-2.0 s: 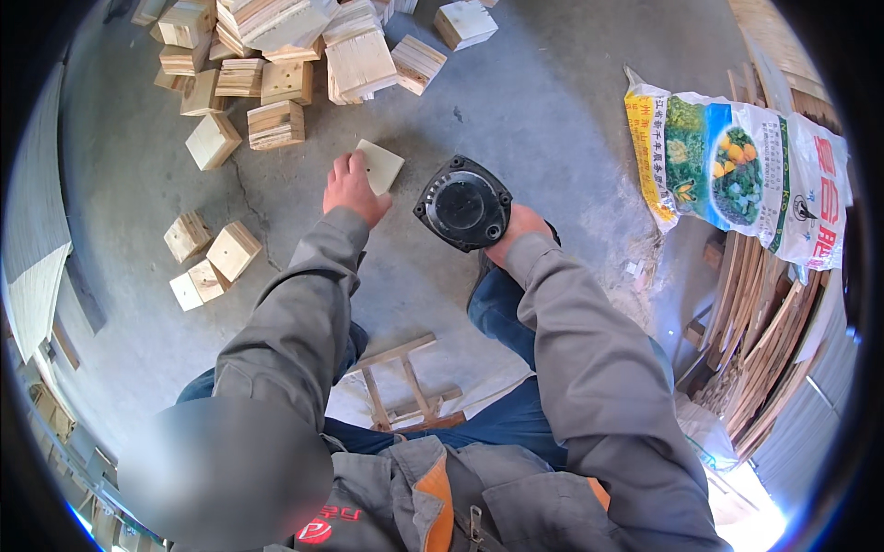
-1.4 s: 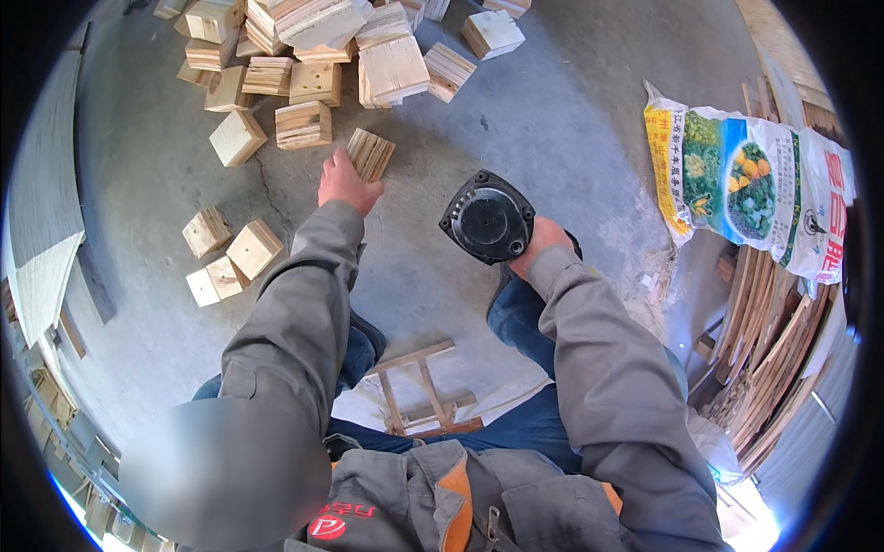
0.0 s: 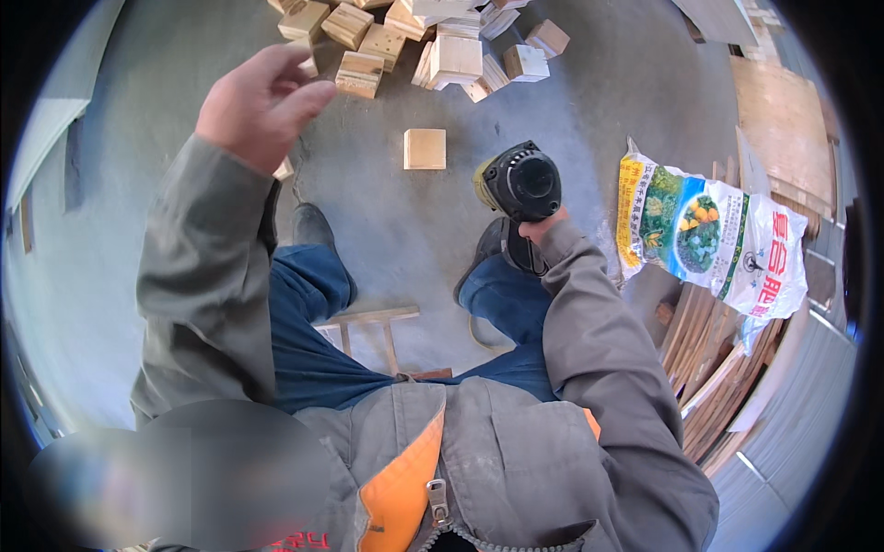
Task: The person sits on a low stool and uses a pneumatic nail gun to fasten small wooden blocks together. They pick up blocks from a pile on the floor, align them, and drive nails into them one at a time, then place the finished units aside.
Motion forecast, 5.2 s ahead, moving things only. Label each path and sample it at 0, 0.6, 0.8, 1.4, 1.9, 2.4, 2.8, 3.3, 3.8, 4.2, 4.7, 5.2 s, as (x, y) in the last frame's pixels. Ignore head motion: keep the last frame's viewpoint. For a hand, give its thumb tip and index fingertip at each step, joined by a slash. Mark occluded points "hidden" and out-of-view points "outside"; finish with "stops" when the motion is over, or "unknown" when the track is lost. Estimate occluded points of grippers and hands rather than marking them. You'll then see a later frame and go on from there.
black and yellow nail gun: (521, 184) (504, 153) (499, 152) (523, 165) (509, 178) (495, 187) (498, 193) (497, 188) (501, 183) (509, 190) (511, 194) (491, 194)
square wooden block: (425, 149) (425, 149) (425, 149) (425, 149) (425, 149) (425, 149) (435, 154) (339, 108) (176, 177) (201, 250) (213, 222) (213, 222)
left hand: (327, 82)/(322, 47) (335, 83)/(321, 36) (332, 88)/(319, 38) (334, 97)/(323, 52) (354, 160)/(351, 124) (418, 185)/(424, 133) (420, 162)/(438, 128) (331, 124)/(336, 78) (193, 192)/(156, 156) (213, 263)/(176, 242) (208, 235)/(175, 220) (228, 121)/(219, 89)
right hand: (521, 228)/(519, 207) (502, 213)/(493, 177) (497, 208)/(489, 171) (520, 212)/(520, 194) (512, 219)/(517, 208) (508, 215)/(509, 210) (506, 217)/(509, 213) (508, 218)/(510, 210) (511, 217)/(512, 205) (512, 225)/(515, 206) (510, 229)/(516, 207) (508, 220)/(508, 213)

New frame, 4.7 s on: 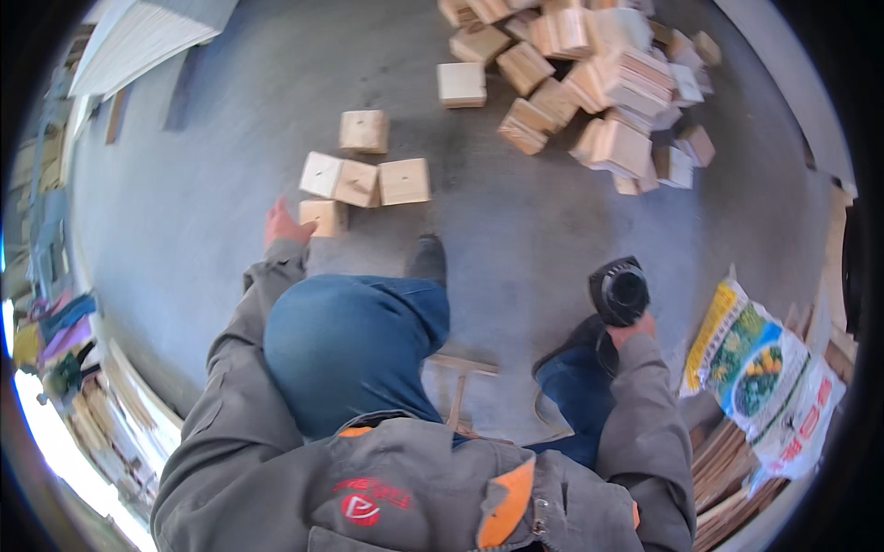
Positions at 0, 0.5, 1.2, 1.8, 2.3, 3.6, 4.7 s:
black and yellow nail gun: (620, 291) (604, 287) (588, 292) (587, 292) (588, 294) (639, 293) (641, 268)
square wooden block: (525, 127) (525, 127) (521, 127) (532, 188) (540, 231) (568, 258) (568, 258)
left hand: (311, 224)/(281, 195) (374, 123)/(370, 85) (511, 133)/(533, 107) (533, 181)/(516, 170) (536, 216)/(526, 225) (599, 182)/(581, 127) (585, 167)/(564, 108)
right hand: (608, 325)/(619, 304) (611, 317)/(611, 309) (596, 325)/(606, 315) (595, 325)/(607, 314) (597, 327)/(609, 316) (620, 333)/(629, 307) (611, 313)/(628, 277)

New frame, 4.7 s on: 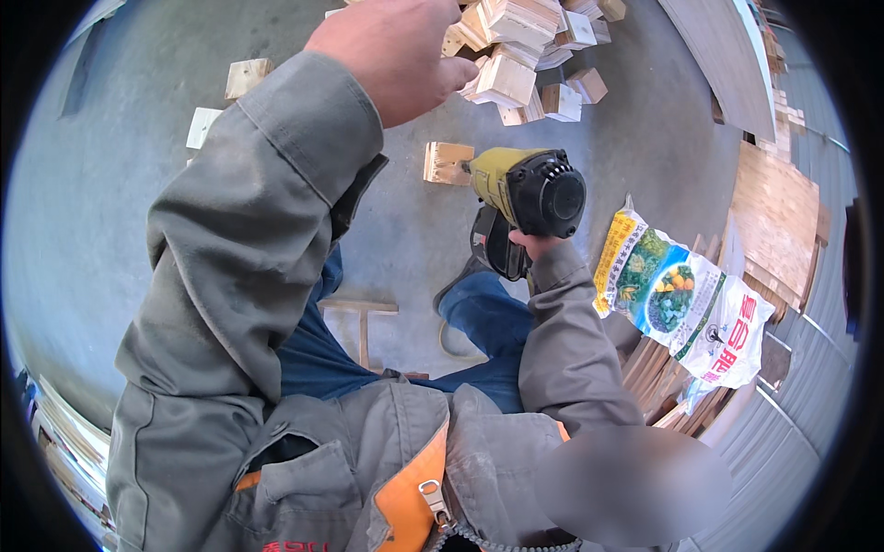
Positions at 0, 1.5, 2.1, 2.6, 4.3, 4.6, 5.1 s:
black and yellow nail gun: (530, 192) (502, 222) (508, 225) (503, 224) (503, 239) (516, 235) (510, 230)
square wooden block: (235, 163) (235, 163) (235, 163) (235, 163) (190, 183) (191, 180) (198, 189)
square wooden block: (447, 163) (447, 163) (457, 139) (447, 159) stops
left hand: (461, 69)/(444, 22) (436, 185)/(456, 166) (444, 149)/(452, 124) (435, 154)/(425, 137) (176, 187)/(181, 189) (166, 198)/(179, 188) (179, 188)/(167, 195)
right hand: (504, 236)/(517, 202) (500, 245)/(504, 238) (501, 247)/(505, 235) (501, 243)/(504, 238) (515, 247)/(510, 236) stops

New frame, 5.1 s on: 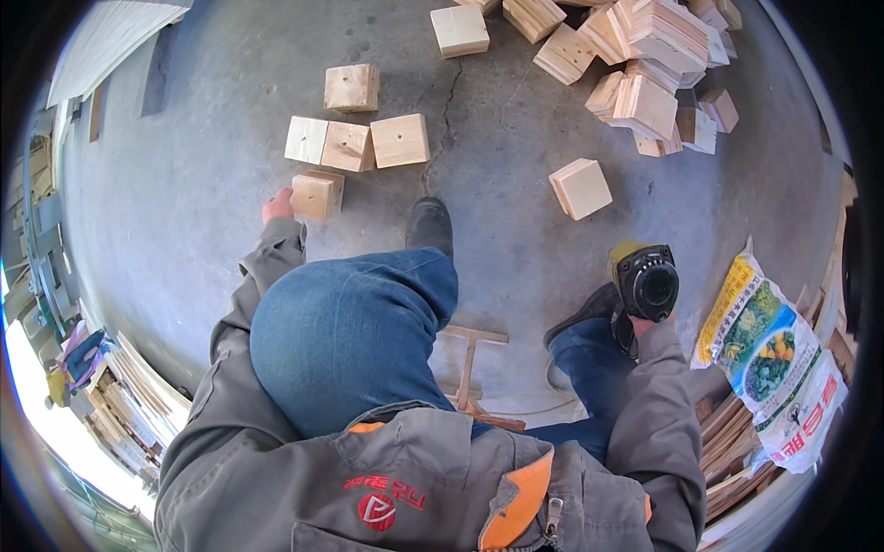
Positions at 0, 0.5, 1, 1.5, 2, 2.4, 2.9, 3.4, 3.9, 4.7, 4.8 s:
black and yellow nail gun: (645, 280) (648, 285) (648, 281) (649, 262) (663, 265) (674, 242) (664, 226) (670, 259) (646, 258) (635, 279) (632, 275)
square wooden block: (318, 195) (314, 181) (319, 173) stops
left hand: (299, 186)/(287, 189) (306, 175)/(309, 178) (302, 157)/(298, 160) (452, 112)/(473, 48) (612, 177)/(587, 118) (612, 165)/(580, 103) (616, 167)/(575, 121) (602, 173)/(576, 113) (538, 191)/(525, 152) (576, 215)/(599, 164) (564, 205)/(586, 150)
right hand: (634, 305)/(649, 285) (651, 297)/(649, 281) (631, 306)/(641, 288) (634, 299)/(639, 284) (641, 306)/(655, 282) (640, 293)/(662, 248) (631, 279)/(644, 237) (646, 302)/(657, 283) (639, 298)/(643, 288) (632, 301)/(635, 292) (631, 300)/(634, 291)

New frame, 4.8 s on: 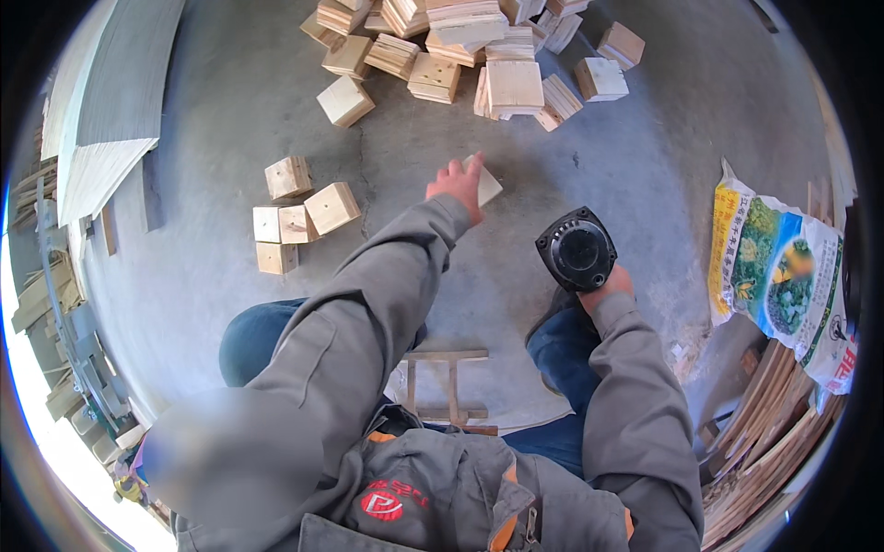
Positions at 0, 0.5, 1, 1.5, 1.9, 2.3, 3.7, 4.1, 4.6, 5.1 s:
black and yellow nail gun: (576, 250) (581, 239) (596, 242) (608, 245) (605, 252) (572, 249) (549, 256) (550, 257) (554, 259) (556, 252)
square wooden block: (481, 184) (235, 146) (268, 313) (283, 288) stops
square wooden block: (467, 19) (467, 19) (467, 19) (467, 19) (467, 19) (467, 19) (453, 70) (466, 190) (504, 197) (501, 200)
left hand: (475, 211)/(476, 153) (249, 169)/(214, 120) (286, 313)/(249, 298) (299, 301)/(260, 281) (298, 306)/(262, 292) (266, 231)/(248, 208) (440, 85)/(416, 41) (452, 192)/(426, 175) (488, 202)/(465, 194) (441, 162)/(441, 164)
right hand: (582, 275)/(586, 265) (586, 273)/(589, 258) (588, 280)/(597, 255) (597, 288)/(614, 254) (590, 290)/(607, 255) (580, 275)/(586, 266) (570, 291)/(582, 274) (571, 292)/(584, 274) (574, 294)/(586, 276) (576, 284)/(583, 270)

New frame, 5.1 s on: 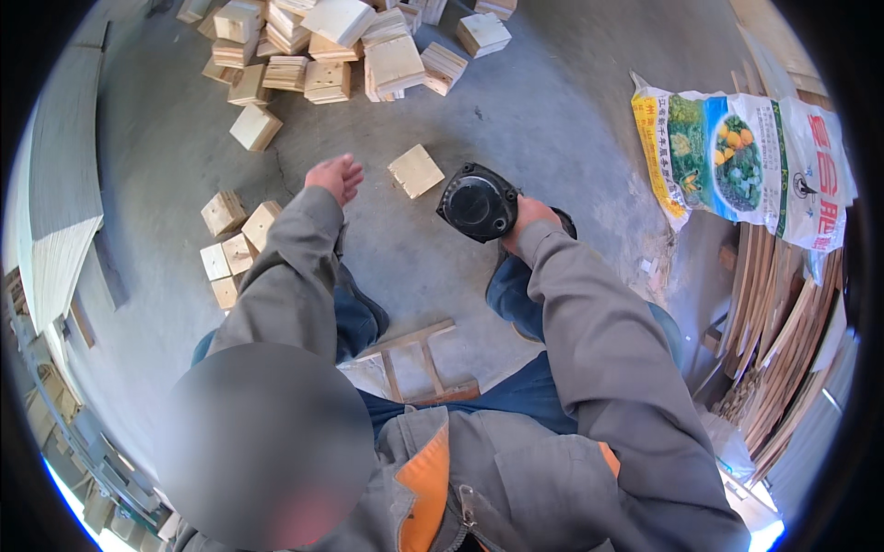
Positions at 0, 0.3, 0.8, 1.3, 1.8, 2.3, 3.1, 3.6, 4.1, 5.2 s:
black and yellow nail gun: (479, 203) (476, 192) (462, 171) (489, 183) (515, 160) (490, 150) (482, 156) (472, 150) (508, 147) (483, 202)
left hand: (347, 156)/(349, 158) (313, 114)/(324, 97) (298, 376)/(286, 309) (438, 338)/(445, 310) (445, 318)/(447, 307) (452, 344)/(454, 330) (453, 336)/(454, 326) (449, 334)/(450, 323) (445, 331)/(443, 325) (389, 217)/(386, 178)
right hand: (508, 226)/(512, 211) (505, 213)/(506, 201) (500, 199)/(500, 190) (515, 217)/(512, 202) (528, 213)/(525, 193) (497, 212)/(492, 173) (491, 216)/(487, 175) (480, 203)/(476, 175) (522, 200)/(523, 190) (510, 223)/(515, 209)

